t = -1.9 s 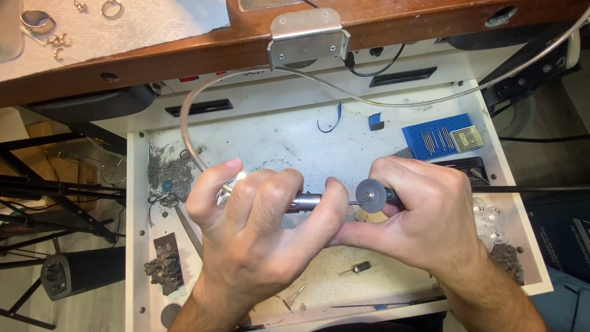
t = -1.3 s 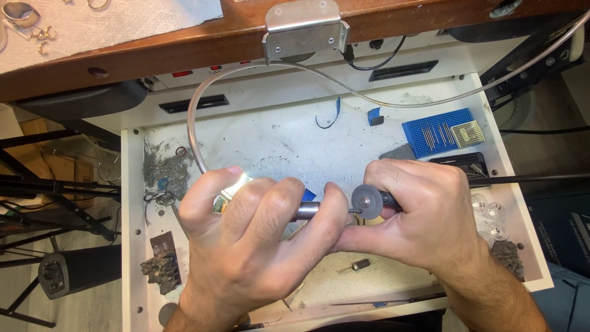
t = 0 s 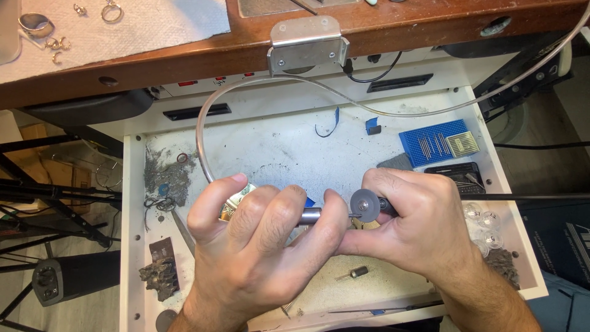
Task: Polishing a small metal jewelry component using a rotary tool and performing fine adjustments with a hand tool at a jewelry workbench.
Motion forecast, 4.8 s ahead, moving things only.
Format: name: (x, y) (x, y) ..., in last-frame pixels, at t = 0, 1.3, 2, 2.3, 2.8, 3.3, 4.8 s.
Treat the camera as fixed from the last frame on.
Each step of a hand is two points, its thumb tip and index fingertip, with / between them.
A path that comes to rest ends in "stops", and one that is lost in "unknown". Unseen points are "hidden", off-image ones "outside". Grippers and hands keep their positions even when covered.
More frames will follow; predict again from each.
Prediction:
metal graver handpiece with clear hose: (308, 216) (315, 219) (317, 230) stops
rotary tool with gray polishing wheel: (378, 206) (379, 209) (384, 222) (383, 222) (382, 222) stops
left hand: (310, 207)/(330, 206) (307, 209)/(337, 208) (314, 211)/(347, 216) (322, 213)/(348, 217) (315, 216)/(343, 217) stops
right hand: (319, 230)/(389, 220) (329, 232)/(387, 221) (330, 224)/(395, 231) (324, 228)/(395, 231) stops

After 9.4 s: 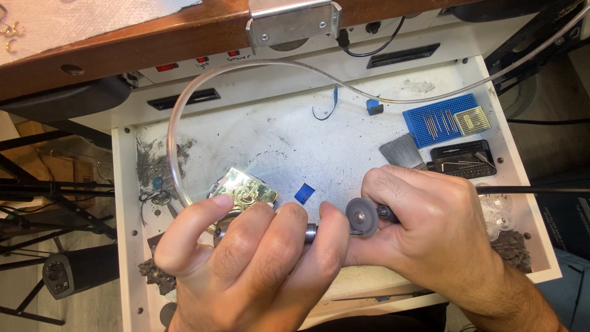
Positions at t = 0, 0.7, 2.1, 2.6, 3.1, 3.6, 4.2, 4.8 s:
metal graver handpiece with clear hose: (310, 233) (309, 234) (307, 247) (274, 276) (275, 270) (316, 247) (301, 237) (304, 237)
rotary tool with gray polishing wheel: (376, 215) (376, 216) (406, 202) (424, 229) (420, 220) (420, 215) (397, 221) (387, 225)
left hand: (307, 219)/(331, 220) (307, 219)/(331, 220) (314, 261)/(328, 232) (318, 278)/(358, 268) (320, 267)/(356, 252) (320, 259)/(341, 229) (314, 228)/(341, 220) (327, 223)/(333, 224)
right hand: (326, 220)/(396, 224) (332, 217)/(394, 226) (336, 246)/(414, 221) (366, 275)/(429, 244) (364, 258)/(421, 236) (346, 237)/(425, 236) (323, 284)/(412, 235) (319, 246)/(407, 234)

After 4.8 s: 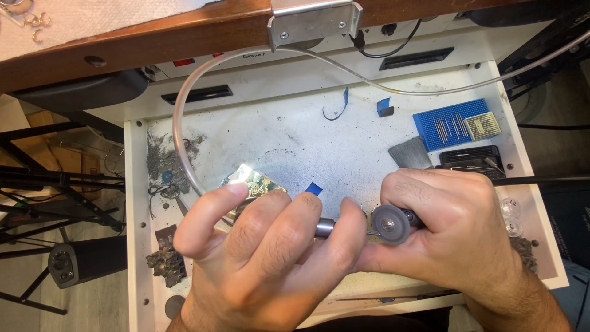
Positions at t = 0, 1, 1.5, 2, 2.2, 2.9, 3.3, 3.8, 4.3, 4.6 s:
left hand: (346, 215)/(350, 216) (339, 220)/(355, 218) (322, 224)/(349, 218) (330, 227)/(350, 220) (321, 226)/(350, 220) (327, 224)/(351, 219) (328, 220)/(353, 219) (333, 224)/(353, 220) (329, 228)/(354, 218) (327, 228)/(353, 219)
right hand: (331, 240)/(420, 231) (341, 230)/(420, 233) (340, 232)/(417, 234) (340, 228)/(418, 232) (340, 230)/(419, 231) (342, 225)/(417, 232) (338, 233)/(415, 231) (336, 237)/(414, 232) (334, 243)/(405, 232) (333, 242)/(408, 233)

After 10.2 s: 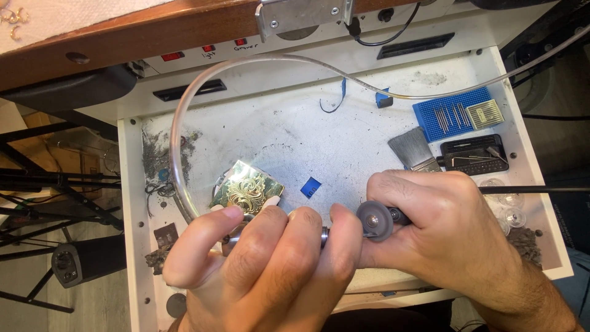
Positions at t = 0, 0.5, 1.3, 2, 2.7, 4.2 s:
metal graver handpiece with clear hose: (324, 236) (324, 232) (324, 231) (344, 262) (344, 264) (328, 257)
rotary tool with gray polishing wheel: (389, 218) (388, 215) (387, 216) (421, 218) (434, 234) (436, 235)
left hand: (316, 230)/(342, 216) (323, 222)/(341, 218) (316, 223)/(341, 219) (369, 284)/(371, 241) (386, 291)/(375, 258) (367, 263)/(357, 240)
right hand: (334, 231)/(405, 230) (333, 232)/(404, 228) (334, 234)/(403, 229) (353, 242)/(425, 234) (371, 284)/(434, 247) (362, 265)/(439, 245)

